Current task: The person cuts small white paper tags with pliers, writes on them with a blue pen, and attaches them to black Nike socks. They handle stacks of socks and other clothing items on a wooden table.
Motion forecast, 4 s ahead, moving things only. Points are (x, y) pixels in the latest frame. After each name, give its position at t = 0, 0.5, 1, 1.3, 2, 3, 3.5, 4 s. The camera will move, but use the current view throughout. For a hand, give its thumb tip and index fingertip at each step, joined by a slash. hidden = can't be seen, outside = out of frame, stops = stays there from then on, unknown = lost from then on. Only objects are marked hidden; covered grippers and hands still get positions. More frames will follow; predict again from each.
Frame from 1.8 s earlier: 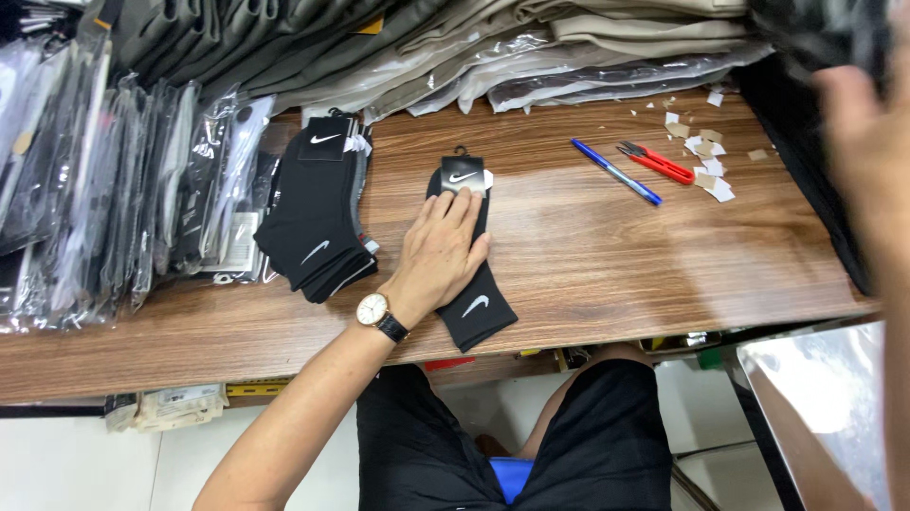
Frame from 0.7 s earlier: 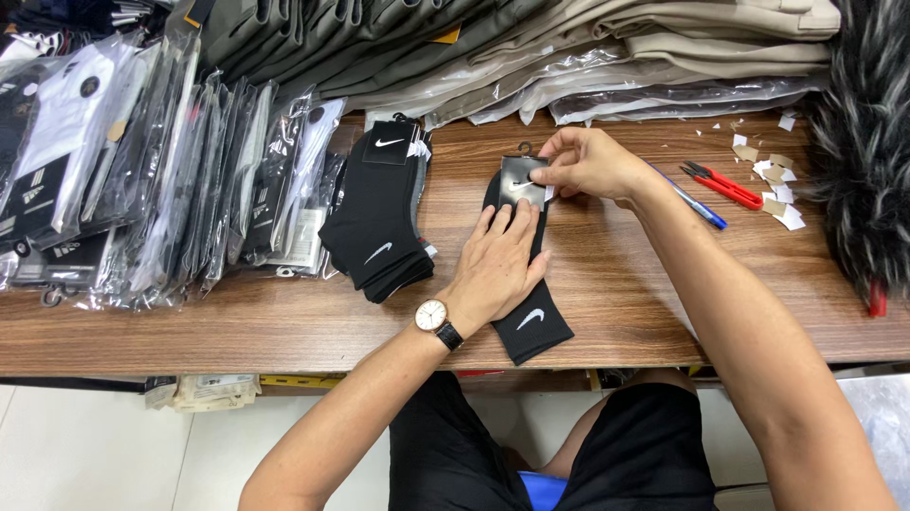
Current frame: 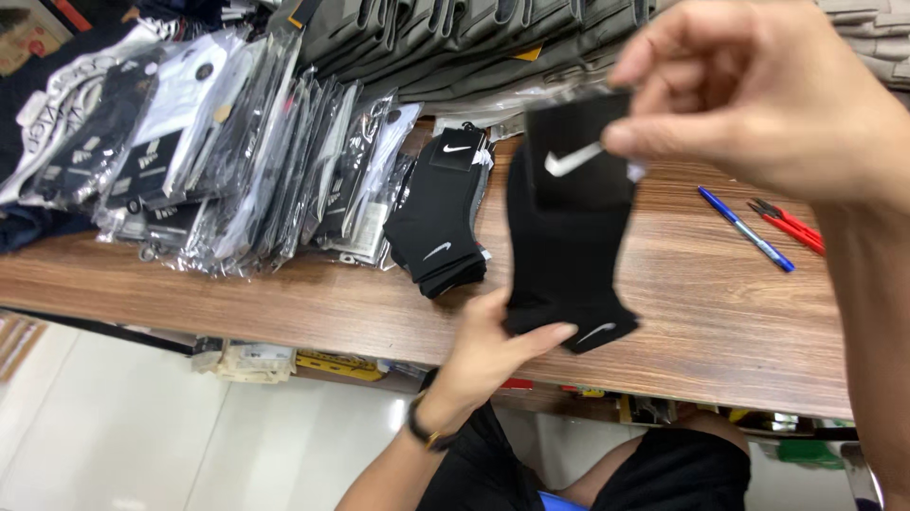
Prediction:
black Nike sock pair with white tag: (572, 227) (428, 229) (430, 223) (439, 212) stops
left hand: (566, 332)/(562, 304) (405, 274)/(371, 238) (408, 261)/(411, 248) (397, 278)/(394, 254) (710, 348)/(728, 298) (784, 294)/(784, 249) (783, 290)/(784, 247) (781, 291)/(776, 249)
right hand: (625, 138)/(625, 89) (460, 155)/(467, 139) (463, 158)/(473, 145) (523, 142)/(529, 141) outside (862, 216)/(861, 202) (848, 211)/(838, 197) (790, 192)/(773, 176)

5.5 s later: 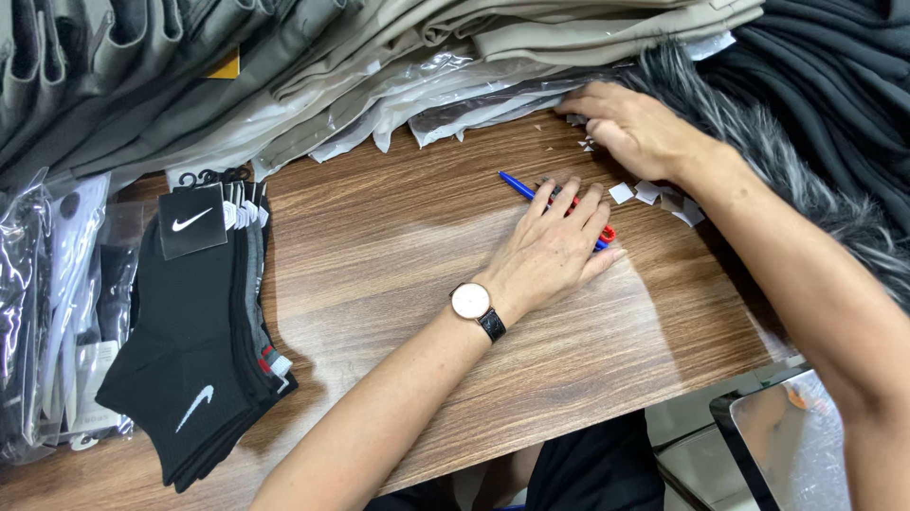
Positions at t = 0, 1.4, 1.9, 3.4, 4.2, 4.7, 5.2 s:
pile of small white paper tags: (651, 194) hidden (647, 192) (631, 161) (631, 161) (618, 165) (614, 176)
left hand: (618, 251)/(602, 199) (621, 251)/(603, 201) (611, 245)/(594, 209) (595, 239)/(589, 198) (594, 242)/(588, 202) (593, 244)/(588, 203) (587, 249)/(598, 199)
right hand: (596, 127)/(562, 101) (577, 144)/(540, 121) (617, 139)/(596, 147) (713, 171)/(697, 132) (709, 147)/(681, 120) (682, 147)/(641, 130) (640, 159)/(617, 129)

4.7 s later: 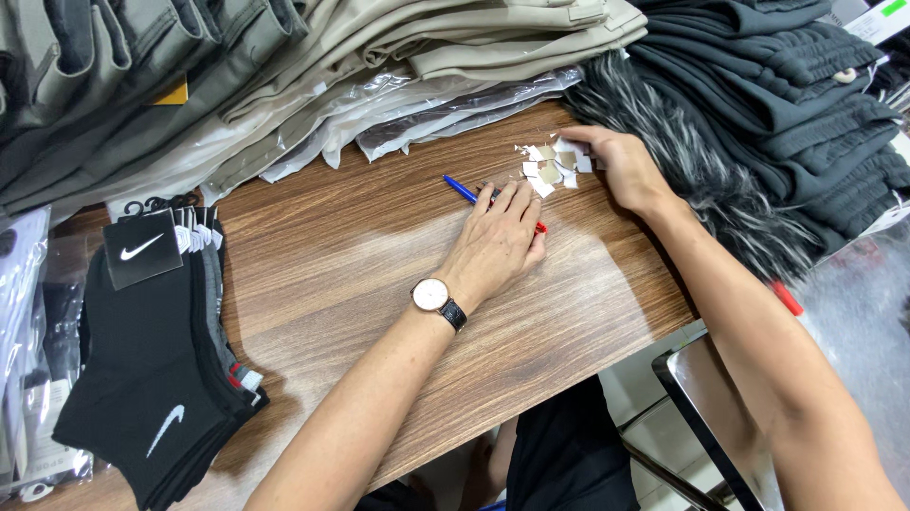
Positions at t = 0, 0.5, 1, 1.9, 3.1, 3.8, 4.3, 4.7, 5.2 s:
black Nike sock pair: hidden hidden hidden hidden outside outside (762, 481) (420, 347) (380, 321)
blue pen: (486, 206) (486, 206) (486, 206) (513, 181) (591, 155) stops
pile of small white paper tags: (553, 162) (549, 172) (558, 185) (556, 176) stops
left hand: (539, 234)/(531, 198) (534, 239)/(539, 193) (527, 234)/(528, 180) (502, 234)/(511, 198) (499, 238)/(500, 222) (543, 265)/(553, 229) (824, 456)/(819, 368) (368, 276)/(362, 239) (418, 345)/(362, 273)
right hand: (605, 141)/(570, 130) (570, 154)/(549, 130) (571, 209)/(556, 182) (541, 231)/(544, 197) outside outside outside/(790, 318) (488, 424)/(457, 395) (567, 175)/(565, 166)

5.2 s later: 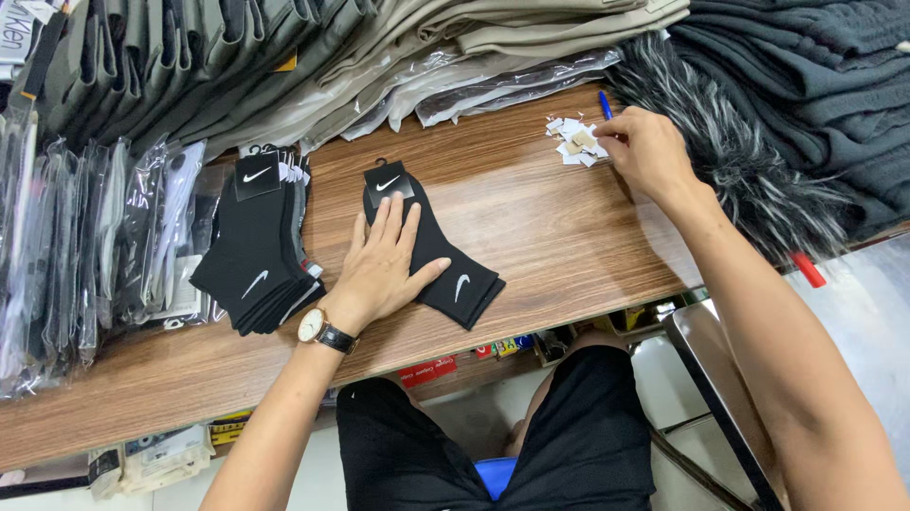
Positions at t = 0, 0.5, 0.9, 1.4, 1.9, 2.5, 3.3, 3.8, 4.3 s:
black Nike sock pair: (421, 247) (402, 248) stops
red thread snips: (657, 150) (657, 150) (657, 150) (657, 150) (639, 155) (680, 117) (563, 208) (561, 207) (548, 199)
single small white paper tag: hidden hidden hidden (550, 157) (517, 208) (513, 203) (522, 204) (527, 207) (519, 217)
left hand: (445, 265)/(411, 205) (442, 280)/(415, 212) (430, 282)/(412, 225) (480, 223)/(475, 189) (507, 207)/(519, 198) (506, 208)/(514, 194) (520, 212)/(525, 195) (520, 214)/(526, 202) (516, 216)/(518, 216)
right hand: (598, 139)/(599, 132) (586, 128)/(590, 125) (597, 119)/(597, 115) (566, 157)/(557, 154) (633, 166)/(644, 154) (687, 131)/(669, 128) (533, 218)/(529, 194) (532, 214)/(529, 199) (525, 214)/(526, 214)

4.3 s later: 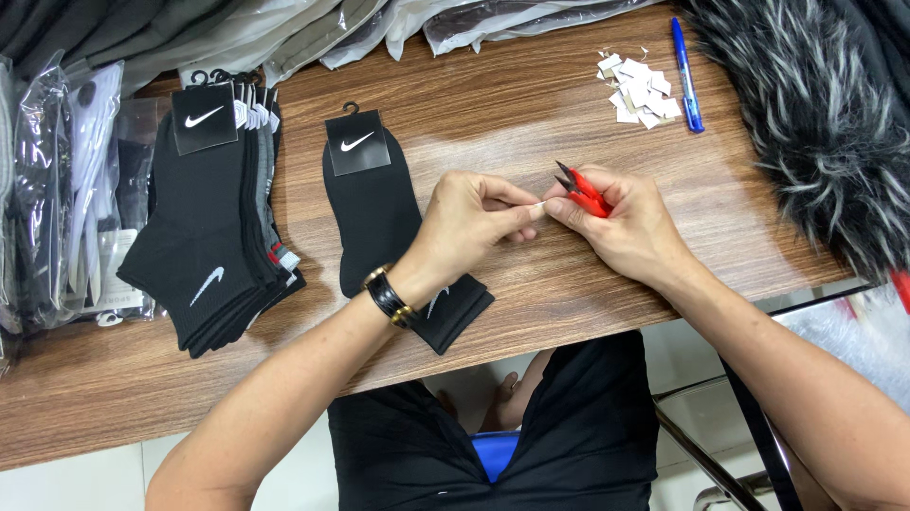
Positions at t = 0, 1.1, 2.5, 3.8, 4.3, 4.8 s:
red thread snips: (583, 192) (575, 190) (571, 207) (545, 201) stops
single small white paper tag: (540, 209) (540, 214) (528, 185) (525, 188) (526, 190) (532, 197)
left hand: (537, 211)/(538, 208) (539, 212)/(532, 235) (521, 185)/(532, 183) (520, 186)/(530, 183) (521, 189)/(530, 184) (526, 196)/(534, 196)
right hand: (547, 206)/(548, 203) (549, 204)/(550, 218) (583, 188)/(543, 214) (560, 201)/(547, 235) stops

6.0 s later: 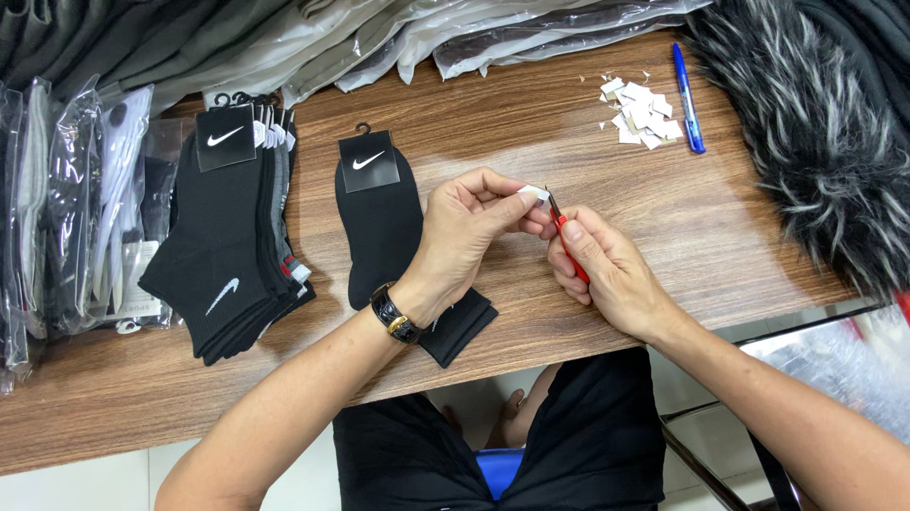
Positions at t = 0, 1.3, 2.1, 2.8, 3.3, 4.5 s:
red thread snips: (566, 236) (563, 221) (569, 218) (567, 216) (566, 216) (602, 233)
single small white paper tag: (535, 194) (537, 193) (541, 197) (544, 203) (545, 204) (554, 217)
left hand: (527, 195)/(531, 192) (528, 193)/(532, 192) (531, 202)/(541, 194) (535, 207)/(544, 199) (535, 209)/(546, 200) (545, 224)/(556, 209)
right hand: (571, 224)/(544, 242) (569, 219)/(548, 243) (569, 232)/(557, 225) (568, 227)/(552, 227) (569, 228)/(549, 229) (558, 236)/(560, 213)

